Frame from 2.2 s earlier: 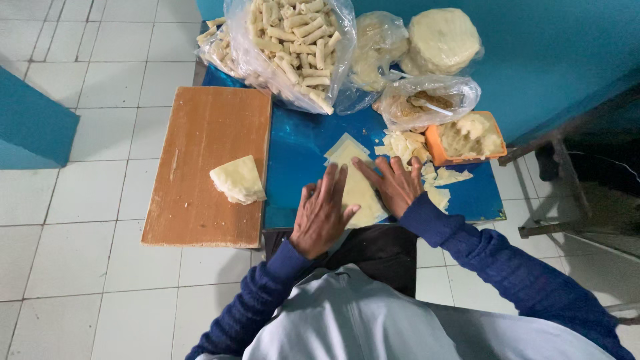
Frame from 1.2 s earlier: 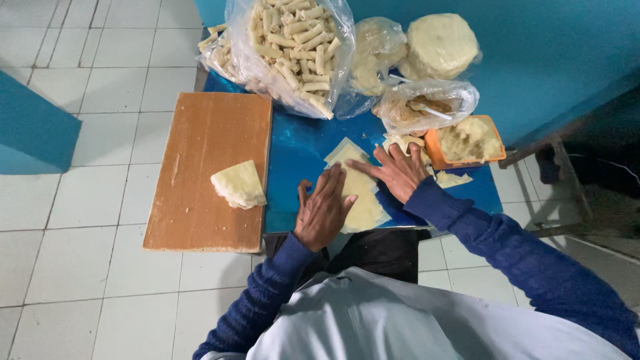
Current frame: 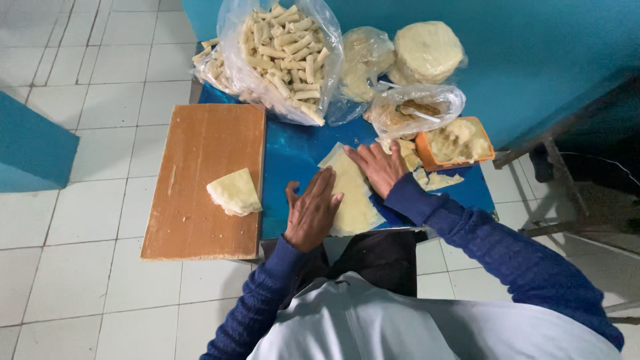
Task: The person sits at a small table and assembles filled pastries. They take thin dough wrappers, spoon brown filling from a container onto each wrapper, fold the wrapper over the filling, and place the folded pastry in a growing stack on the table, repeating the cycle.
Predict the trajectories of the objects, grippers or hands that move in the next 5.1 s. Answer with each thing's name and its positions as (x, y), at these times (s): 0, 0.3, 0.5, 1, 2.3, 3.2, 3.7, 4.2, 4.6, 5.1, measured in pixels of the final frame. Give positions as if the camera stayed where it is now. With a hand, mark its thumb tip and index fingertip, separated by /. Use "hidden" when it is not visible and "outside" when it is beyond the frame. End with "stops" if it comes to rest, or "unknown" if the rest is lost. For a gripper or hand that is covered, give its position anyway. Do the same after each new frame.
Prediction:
white plastic spoon: (424, 116) (419, 114) (416, 113) (420, 115) (372, 214) (358, 222) (427, 134) (433, 114) stops
left hand: (339, 196)/(332, 173) (332, 195)/(334, 183) (328, 205)/(329, 186) (332, 229)/(319, 212) (332, 221)/(328, 218) (335, 221)/(330, 202) (343, 231)/(335, 207) (337, 229)/(336, 219) (336, 228)/(338, 218) (341, 232)/(344, 224)
right hand: (370, 162)/(345, 145) (423, 126)/(409, 122) (425, 113)/(434, 113) (431, 116)/(429, 116) (390, 214)/(385, 213) (390, 232)/(379, 227) (449, 152)/(445, 145) (413, 162)/(404, 151) (372, 233)/(370, 223) (356, 225)/(355, 218)

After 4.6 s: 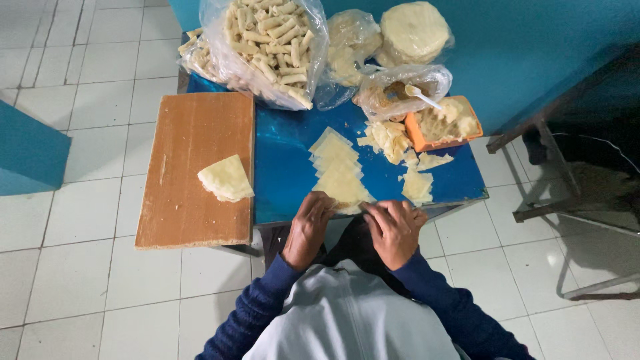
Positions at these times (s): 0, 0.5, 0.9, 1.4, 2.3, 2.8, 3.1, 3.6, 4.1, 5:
thin triangular dough wrapper: (343, 195) (341, 196) (340, 195) (339, 198) (337, 199) (336, 178) (333, 175) (349, 125) hidden hidden
left hand: (330, 214)/(332, 204) (335, 217)/(338, 209) (332, 200)/(333, 197) (334, 202)/(334, 200) (332, 205)/(332, 195) (345, 228)/(340, 203) (346, 228)/(340, 203) (349, 229)/(343, 201) (352, 233)/(348, 204) (348, 233)/(349, 208)
right hand: (366, 218)/(364, 207) (350, 210)/(349, 203) (347, 200)/(344, 193) (344, 203)/(345, 198) (354, 207)/(343, 195) (358, 181)/(336, 159) (338, 184)/(326, 163) (353, 124)/(350, 97) (383, 51)/(372, 26) (422, 181)/(427, 175)

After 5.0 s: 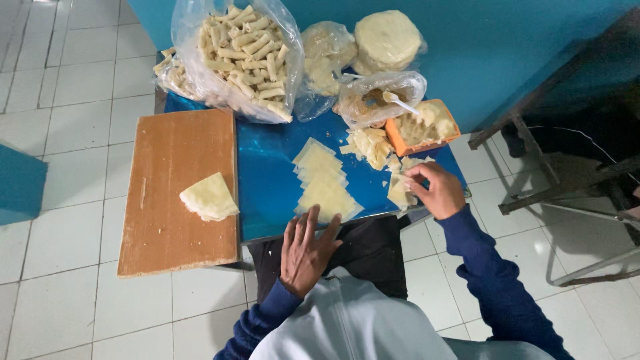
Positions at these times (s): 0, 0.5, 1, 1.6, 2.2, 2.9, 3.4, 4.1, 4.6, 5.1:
white plastic spoon: (399, 102) (399, 102) (399, 102) (399, 102) (399, 102) (399, 102) (399, 102) (388, 93) (380, 100) (383, 144)
small torn wrapper piece: (403, 185) (349, 207) (364, 198) (342, 210) (352, 217) hidden hidden hidden hidden hidden
left hand: (339, 241)/(337, 216) (305, 227)/(299, 215) (322, 212)/(318, 212) (337, 216)/(323, 201) (336, 234)/(348, 209) (345, 240)/(349, 210) (338, 229)/(351, 207) (333, 220)/(327, 205) (328, 218)/(313, 208) (318, 216)/(311, 212)
right hand: (408, 184)/(412, 177) (349, 209)/(351, 187) (368, 198)/(371, 180) (347, 214)/(353, 187) (349, 226)/(353, 210) (361, 224)/(365, 219) (404, 157)/(407, 156) (400, 85)/(401, 89) (387, 97)/(383, 97) (399, 147)/(395, 142)

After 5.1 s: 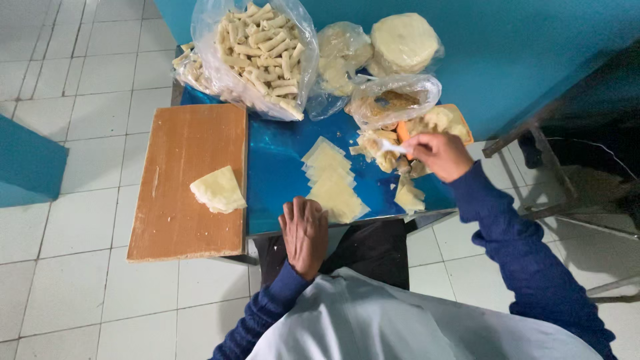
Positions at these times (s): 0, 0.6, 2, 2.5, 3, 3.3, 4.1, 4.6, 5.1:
white plastic spoon: (393, 147) (357, 204) (399, 87) (381, 107) stops
left hand: (324, 215)/(318, 211) (322, 214)/(319, 211) (339, 228)/(333, 208) (337, 228)/(335, 208) (338, 227)/(335, 208) (339, 231)/(336, 207) (343, 230)/(341, 212) (338, 217)/(340, 213) (337, 205)/(336, 207)
right hand: (410, 151)/(406, 146) (375, 205)/(371, 201) (402, 110)/(401, 96) (369, 209)/(370, 206) (368, 210)/(370, 205) (366, 214)/(362, 200) (365, 216)/(359, 212) (355, 203)/(357, 200) (353, 210)/(346, 201)

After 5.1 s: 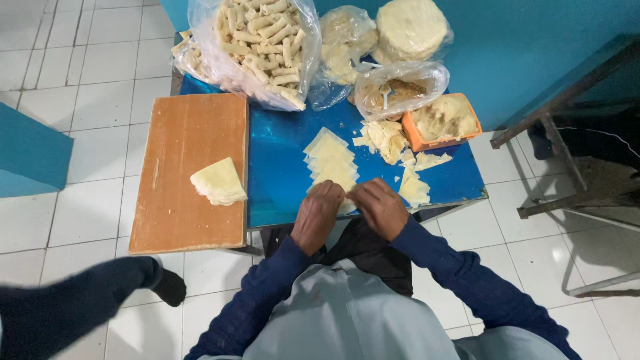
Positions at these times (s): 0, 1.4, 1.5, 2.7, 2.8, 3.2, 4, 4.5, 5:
thin triangular dough wrapper: (344, 195) (346, 197) (347, 196) (341, 180) (340, 179) (363, 142) hidden hidden hidden
small torn wrapper piece: hidden hidden hidden (416, 187) (416, 187) (416, 187) (416, 187) (439, 172) (417, 176)
left hand: (340, 197)/(339, 199) (343, 203)/(342, 196) (343, 200)/(340, 197) (347, 222)/(345, 200) (347, 222)/(345, 199) (348, 221)/(347, 197) (345, 226)/(353, 205) (324, 222)/(326, 206) (317, 217)/(315, 205)
right hand: (356, 202)/(349, 193) (353, 199)/(352, 194) (352, 199)/(357, 184) (353, 180)/(336, 159) (344, 188)/(333, 162) (366, 143)/(371, 107) (423, 188)/(422, 175) (444, 171)/(448, 158) (410, 187)/(409, 181)

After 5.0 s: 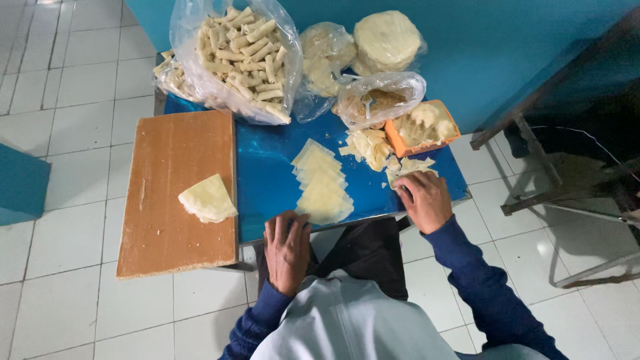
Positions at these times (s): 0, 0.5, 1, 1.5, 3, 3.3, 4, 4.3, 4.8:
white plastic spoon: (368, 106) (368, 106) (368, 106) (368, 106) (368, 106) (368, 106) (373, 103) (375, 102) (373, 94)
small torn wrapper piece: (403, 181) (429, 177) hidden hidden hidden hidden hidden hidden hidden
clump of wrapper scraps: (369, 147) (366, 145) (394, 165) (409, 171) (403, 177) stops
left hand: (308, 228)/(306, 216) (308, 226)/(306, 215) (328, 224)/(330, 211) (397, 188)/(404, 164) (323, 216)/(310, 218) (323, 215)/(309, 210) (320, 214)/(308, 210) (319, 219)/(303, 210) (318, 222)/(304, 213)
right hand: (397, 192)/(396, 186) (377, 147)/(376, 139) (410, 155)/(414, 145) (429, 156)/(423, 151) (330, 208)/(334, 188) (336, 207)/(340, 186) (371, 111)/(374, 104) (389, 101)/(388, 100) (389, 91)/(389, 91)

